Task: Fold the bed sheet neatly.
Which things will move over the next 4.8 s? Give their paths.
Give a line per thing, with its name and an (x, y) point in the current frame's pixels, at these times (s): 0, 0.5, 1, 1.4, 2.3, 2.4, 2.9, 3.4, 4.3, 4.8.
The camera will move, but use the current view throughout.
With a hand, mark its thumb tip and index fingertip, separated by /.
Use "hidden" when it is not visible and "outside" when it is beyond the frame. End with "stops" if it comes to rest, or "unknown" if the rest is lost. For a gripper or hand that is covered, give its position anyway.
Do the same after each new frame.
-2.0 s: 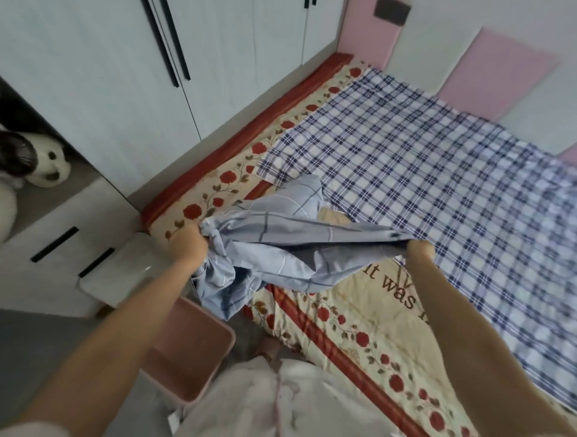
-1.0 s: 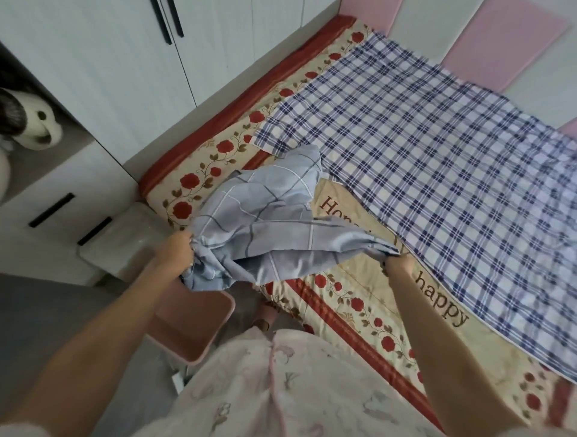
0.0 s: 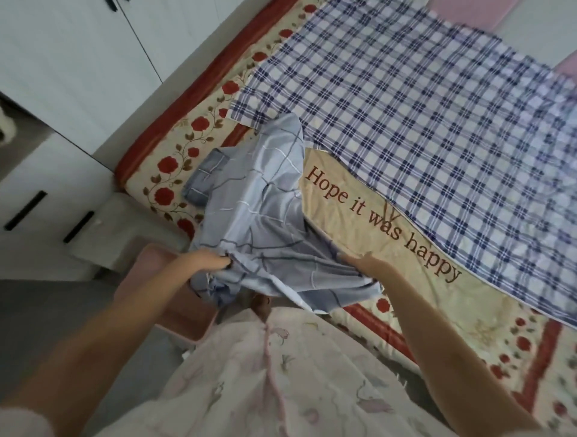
blue-grey checked bed sheet: (266, 225) (329, 137) hidden (555, 40) (356, 212) (360, 213) outside outside (381, 184) (376, 213)
right hand: (340, 251)/(357, 264) (476, 101)/(468, 99) unknown

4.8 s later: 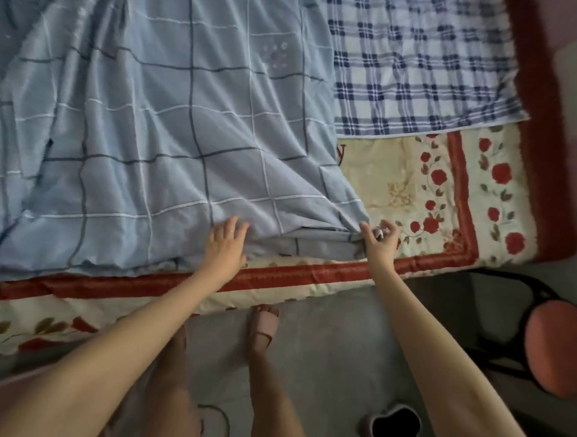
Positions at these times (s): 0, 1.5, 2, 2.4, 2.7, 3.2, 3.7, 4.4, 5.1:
blue-grey checked bed sheet: (176, 135) (244, 185) (237, 188) (243, 184) (210, 173) (236, 185) (240, 196) (195, 187) (20, 131)
left hand: (242, 255)/(242, 223) (234, 266)/(239, 268) (220, 272)/(232, 269) (240, 257)/(250, 247) (211, 273)/(223, 263) (237, 271)/(247, 273) (244, 283)/(253, 281) (29, 269)/outside (1, 271)/outside
right hand: (362, 222)/(380, 222) (376, 267)/(362, 251) (363, 269)/(358, 258) (365, 258)/(363, 252) (294, 296)/(293, 299) (384, 275)/(381, 265) (374, 290)/(364, 277) (198, 272)/(187, 256) outside/(1, 215)

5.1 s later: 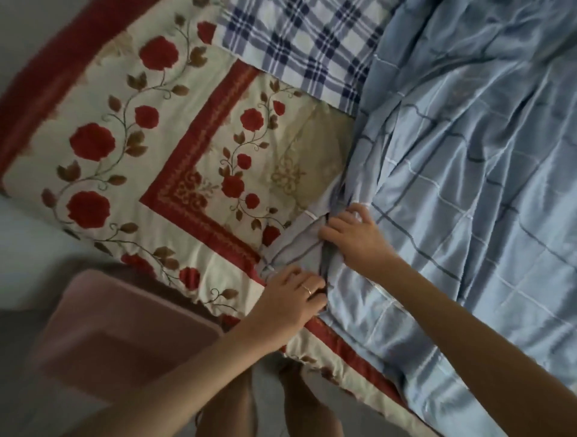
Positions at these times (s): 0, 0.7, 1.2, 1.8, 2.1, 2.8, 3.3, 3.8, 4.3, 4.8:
blue-grey checked bed sheet: (451, 216) (469, 233) (464, 211) (375, 210) (360, 208) (340, 208) (340, 212) (366, 222) (402, 273) (442, 307)
left hand: (318, 299)/(318, 298) (288, 297)/(314, 268) (275, 262)/(285, 245) (235, 208)/(196, 180) (180, 181)/(179, 173) (187, 179)/(186, 176) (186, 186)/(178, 191) (230, 231)/(197, 231) (376, 371)/(390, 352) (382, 377)/(394, 378)
right hand: (342, 235)/(327, 233) (358, 259)/(374, 245) (325, 182)/(327, 184) (247, 232)/(248, 211) (230, 236)/(248, 209) (226, 228)/(226, 212) (289, 292)/(283, 290) (320, 320)/(322, 290) (424, 405)/(446, 384) outside/(472, 430)

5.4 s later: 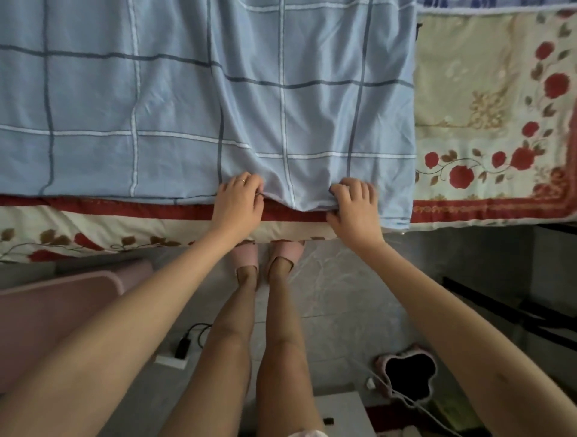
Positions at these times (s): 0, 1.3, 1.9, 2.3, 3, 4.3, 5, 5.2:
blue-grey checked bed sheet: (212, 104) (251, 95) (272, 95) (259, 86) (229, 46) (252, 83) (255, 104) (257, 103)
left hand: (257, 195)/(258, 192) (249, 205)/(260, 204) (269, 215)/(282, 210) (278, 220)/(280, 205) (247, 144)/(193, 134) (249, 195)/(253, 200) (258, 212)/(268, 204) (249, 211)/(263, 208)
right hand: (330, 209)/(336, 192) (440, 223)/(435, 216) (433, 228)/(431, 221) (362, 209)/(371, 185) (435, 79)/(446, 83) (409, 215)/(396, 183) (363, 221)/(358, 212) (370, 220)/(362, 221)

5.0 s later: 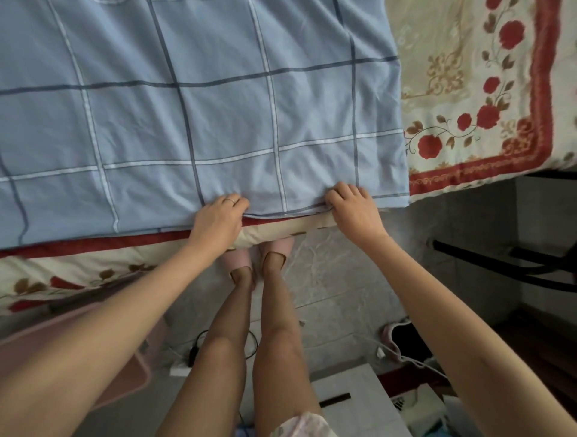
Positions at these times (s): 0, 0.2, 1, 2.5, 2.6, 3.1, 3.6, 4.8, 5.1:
blue-grey checked bed sheet: (203, 113) (205, 112) (197, 110) (63, 211) (85, 237) (42, 135) outside (45, 59) (27, 22)
left hand: (232, 222)/(240, 211) (223, 223)/(235, 217) (202, 236)/(217, 208) outside/(12, 381) (17, 424)/(39, 404) outside outside outside outside
right hand: (340, 210)/(332, 202) (345, 208)/(338, 211) (295, 237)/(293, 216) (230, 346)/(238, 323) (245, 371)/(250, 350) (143, 263)/(150, 249) outside outside outside

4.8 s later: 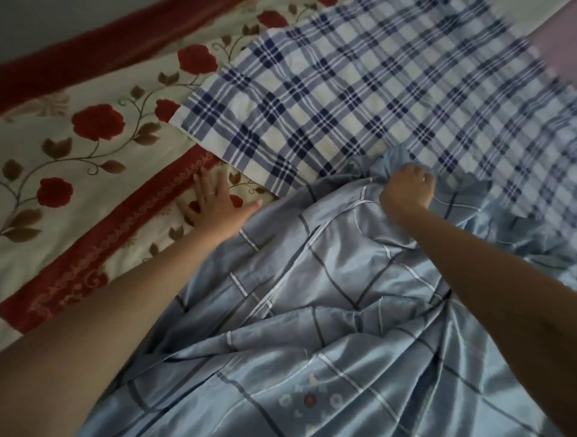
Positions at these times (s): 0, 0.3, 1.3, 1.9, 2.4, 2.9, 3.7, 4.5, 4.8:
blue-grey checked bed sheet: (343, 306) (356, 284) (368, 265) (374, 269) (335, 305) (314, 323) (289, 336) (300, 327) (319, 305)
left hand: (264, 198)/(221, 165) (304, 176)/(229, 151) (316, 166)/(237, 153) (310, 168)/(237, 141) (211, 229)/(209, 218) (199, 324)/(194, 293) (122, 364)/(106, 391) (193, 295)/(186, 270) (210, 245)/(197, 245)
right hand: (395, 181)/(402, 167) (371, 175)/(369, 152) (391, 130)/(396, 142) (336, 194)/(325, 174) (327, 183)/(313, 162) (257, 209)/(256, 206) (196, 258)/(192, 243) (286, 204)/(275, 190) (279, 175)/(276, 175)

